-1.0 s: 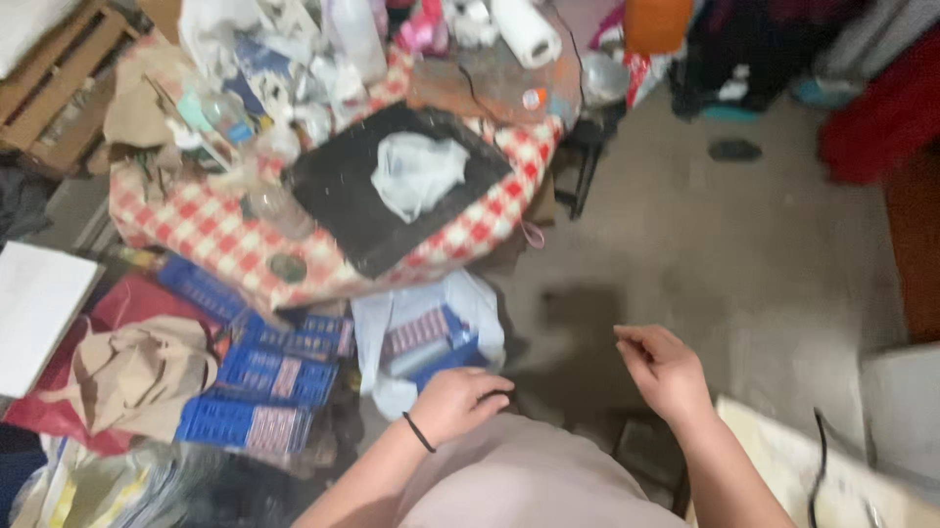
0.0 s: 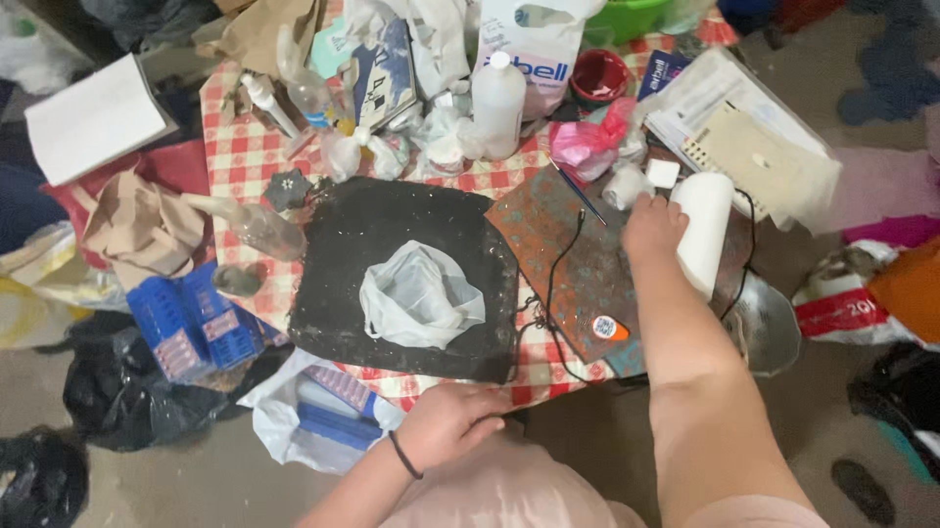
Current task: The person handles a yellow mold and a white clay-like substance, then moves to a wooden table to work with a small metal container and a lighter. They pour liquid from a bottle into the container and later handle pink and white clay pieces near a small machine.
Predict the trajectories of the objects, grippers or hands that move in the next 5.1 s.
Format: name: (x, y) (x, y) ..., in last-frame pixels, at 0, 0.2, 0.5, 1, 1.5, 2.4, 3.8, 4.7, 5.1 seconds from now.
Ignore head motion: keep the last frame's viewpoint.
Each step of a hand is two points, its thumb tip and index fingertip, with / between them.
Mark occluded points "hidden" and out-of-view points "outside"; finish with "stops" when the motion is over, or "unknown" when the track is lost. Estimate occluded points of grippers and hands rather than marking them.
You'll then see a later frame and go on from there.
small clear bag of white clay: (627, 185) (624, 187) (595, 216) (563, 252) (579, 248) (496, 339) outside outside outside
pink plastic bag of clay: (590, 142) (590, 142) (590, 142) (594, 144) (579, 203) (501, 291) outside outside outside
clear bag of mint-green clay: hidden hidden hidden hidden (622, 124) (610, 127) outside outside outside
left hand: (500, 422)/(507, 412) (545, 387)/(553, 373) (609, 285)/(596, 224) (555, 275)/(551, 244) (572, 254)/(571, 239) (510, 327)/(505, 324) outside outside outside
right hand: (637, 222)/(644, 201) (624, 218)/(636, 211) (616, 237)/(610, 216) (608, 139)/(635, 117) (591, 213)/(593, 194) (626, 127)/(638, 114) outside outside outside

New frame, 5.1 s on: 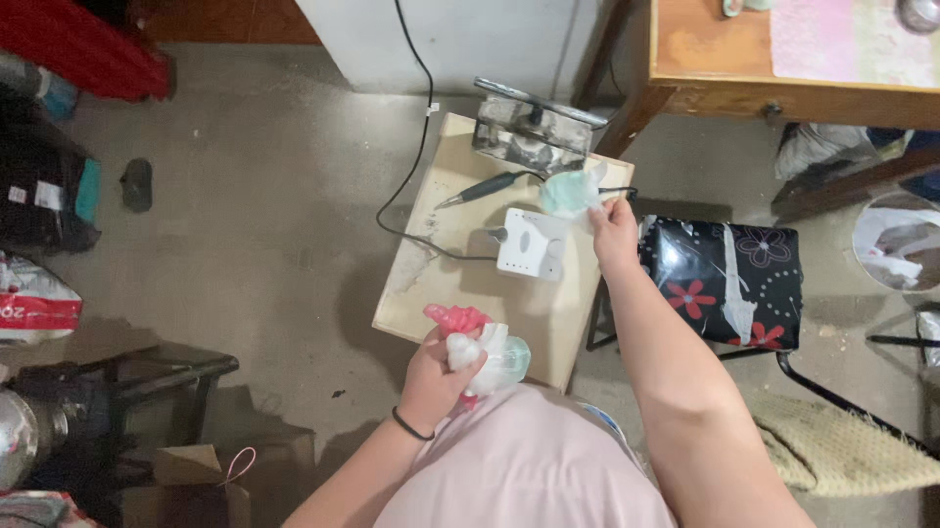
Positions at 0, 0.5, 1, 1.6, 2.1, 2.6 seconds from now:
small clear bag of white clay: (482, 355) (457, 306) (526, 190) (569, 190) (567, 198) hidden
pink plastic bag of clay: (458, 320) (424, 276) (513, 158) (540, 175) (511, 190) (500, 209)
clear bag of mint-green clay: (570, 192) (521, 164) (595, 165) stops
small white drill control box: (533, 243) (533, 243) (510, 292) (507, 304) stops
left hand: (487, 355)/(481, 328) (457, 303)/(448, 279) (548, 195)/(533, 176) (558, 214)/(549, 191) (532, 245)/(528, 222) (522, 309)/(515, 261)
right hand: (596, 210)/(610, 216) (550, 211)/(568, 195) (534, 282)/(533, 264) (597, 215)/(596, 183) (587, 202)/(593, 185) (539, 181)/(543, 162)

